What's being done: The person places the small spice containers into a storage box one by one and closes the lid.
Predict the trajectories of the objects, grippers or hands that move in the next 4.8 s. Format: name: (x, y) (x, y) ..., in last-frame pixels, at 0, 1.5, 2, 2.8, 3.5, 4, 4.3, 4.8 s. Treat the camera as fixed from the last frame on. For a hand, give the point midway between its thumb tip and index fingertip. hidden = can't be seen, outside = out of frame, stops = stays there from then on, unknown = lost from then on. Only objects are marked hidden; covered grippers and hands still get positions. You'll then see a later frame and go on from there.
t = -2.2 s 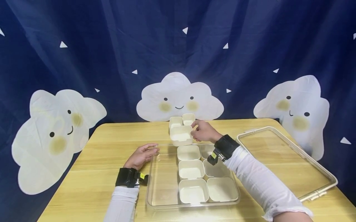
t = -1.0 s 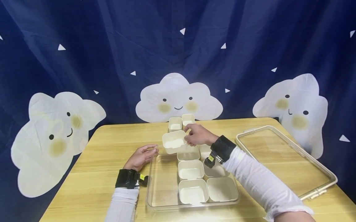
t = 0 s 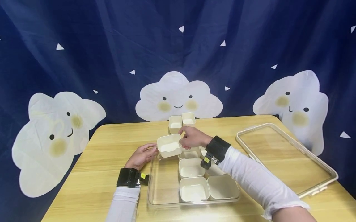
small cream spice container: (170, 146) (165, 151) (165, 152) (165, 154) stops
right hand: (179, 140) (174, 145) (174, 147) stops

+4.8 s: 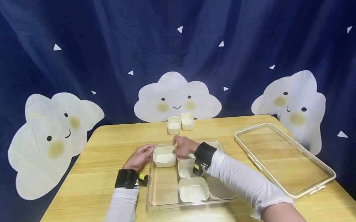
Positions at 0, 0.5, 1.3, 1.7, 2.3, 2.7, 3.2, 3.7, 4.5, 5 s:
small cream spice container: (187, 121) (187, 121) (186, 119) (186, 120) (187, 123) (188, 126) (187, 132) (186, 132) (189, 131) (190, 131)
right hand: (172, 149) (175, 139) (185, 128) (187, 127) (187, 130) (190, 131) (196, 130) (185, 131) (195, 136) (200, 134)

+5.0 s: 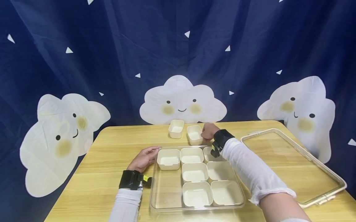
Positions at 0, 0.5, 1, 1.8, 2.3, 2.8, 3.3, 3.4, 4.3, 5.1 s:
small cream spice container: (195, 134) (195, 134) (195, 133) (193, 131) (191, 130) (187, 132) (184, 135) (183, 135) (177, 145) (171, 156)
right hand: (204, 138) (204, 135) (203, 133) (201, 130) (199, 129) (196, 130) (193, 132) (192, 132) (187, 140) (180, 148)

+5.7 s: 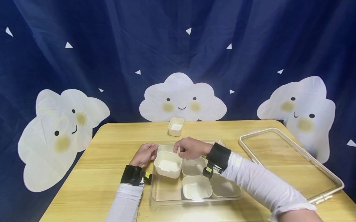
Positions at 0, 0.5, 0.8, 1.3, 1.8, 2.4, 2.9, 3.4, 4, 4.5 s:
right hand: (176, 155) (176, 158) (175, 158) (175, 158) (175, 158) (177, 158) (177, 158) (178, 157) (198, 140) (229, 143)

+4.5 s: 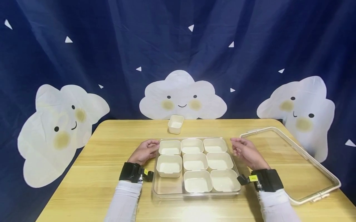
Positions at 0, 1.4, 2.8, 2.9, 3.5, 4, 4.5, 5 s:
left hand: (158, 145) (157, 142) (169, 127) (170, 128) (168, 131) (166, 130) stops
right hand: (230, 142) (227, 152) stops

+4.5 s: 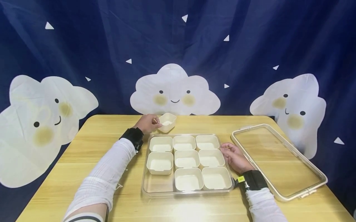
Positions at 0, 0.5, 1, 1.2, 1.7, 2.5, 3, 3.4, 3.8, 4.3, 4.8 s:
small cream spice container: (166, 122) (166, 121) (167, 120) (167, 120) (167, 122) (168, 131) (167, 138) (166, 142) (165, 146) (162, 158) (159, 162)
left hand: (158, 126) (158, 124) (158, 124) (157, 124) (156, 126) (155, 133) (153, 140) (153, 143) (151, 147) (147, 157) (145, 161)

